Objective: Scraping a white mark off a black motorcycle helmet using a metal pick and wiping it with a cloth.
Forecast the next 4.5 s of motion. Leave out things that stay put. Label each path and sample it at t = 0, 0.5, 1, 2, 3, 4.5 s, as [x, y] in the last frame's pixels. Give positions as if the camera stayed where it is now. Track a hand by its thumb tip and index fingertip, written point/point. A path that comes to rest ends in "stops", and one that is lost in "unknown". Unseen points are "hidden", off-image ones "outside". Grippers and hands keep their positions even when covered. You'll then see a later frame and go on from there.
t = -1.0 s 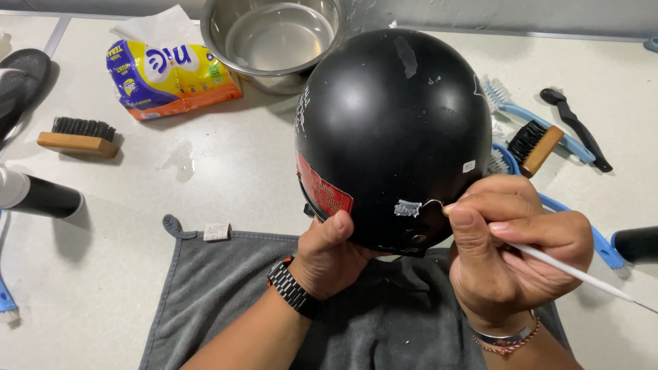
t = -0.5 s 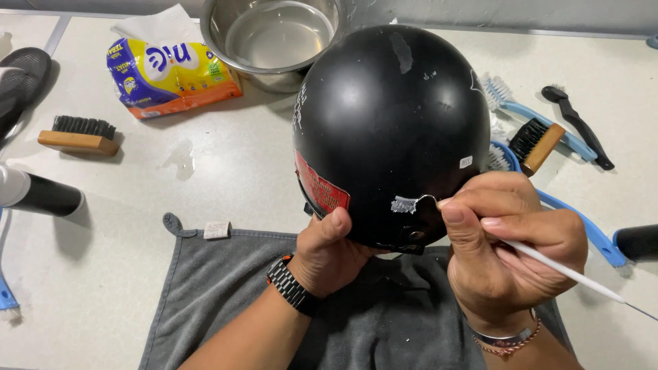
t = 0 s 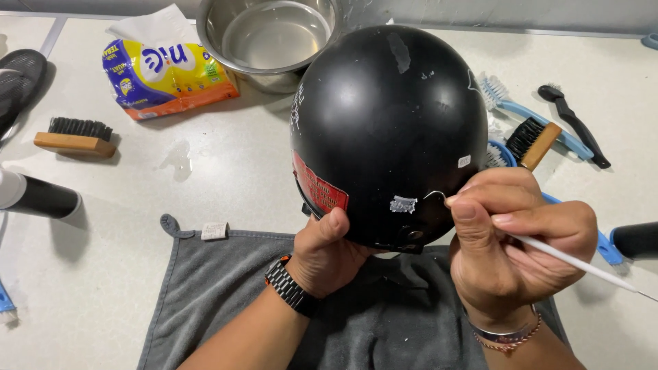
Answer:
white-handled metal pick: [545, 248] [537, 251] [538, 251] [534, 256] [531, 252] [539, 232]
right hand: [463, 194]/[513, 222] [454, 195]/[503, 224] [452, 192]/[504, 221] [449, 194]/[497, 225] [446, 196]/[495, 223] [450, 186]/[497, 212]

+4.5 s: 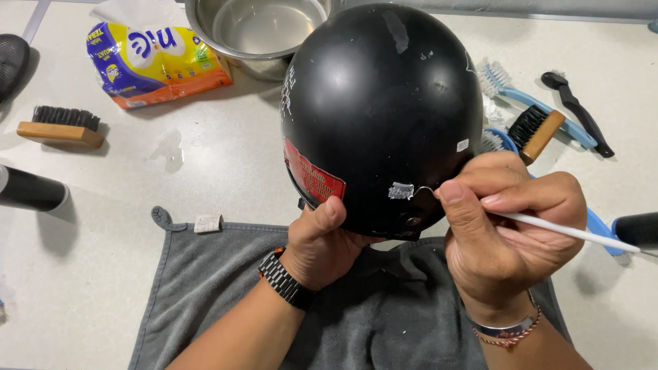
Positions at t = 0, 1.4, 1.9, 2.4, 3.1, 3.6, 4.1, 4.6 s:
black motorcycle helmet: [382, 120] [375, 116] [373, 115] [374, 117] [374, 116] stops
white-handled metal pick: [545, 224] [551, 203] [561, 202] [536, 222] [524, 240] [523, 241] [521, 237] [523, 231]
left hand: [341, 203]/[372, 166] [336, 201]/[367, 162] [336, 198]/[368, 157] stops
right hand: [451, 177]/[501, 203] [474, 178]/[512, 192] [471, 194]/[500, 188] [465, 204]/[490, 195] [442, 197]/[481, 207] [436, 197]/[475, 208] [437, 195]/[477, 206] [440, 193]/[480, 204]

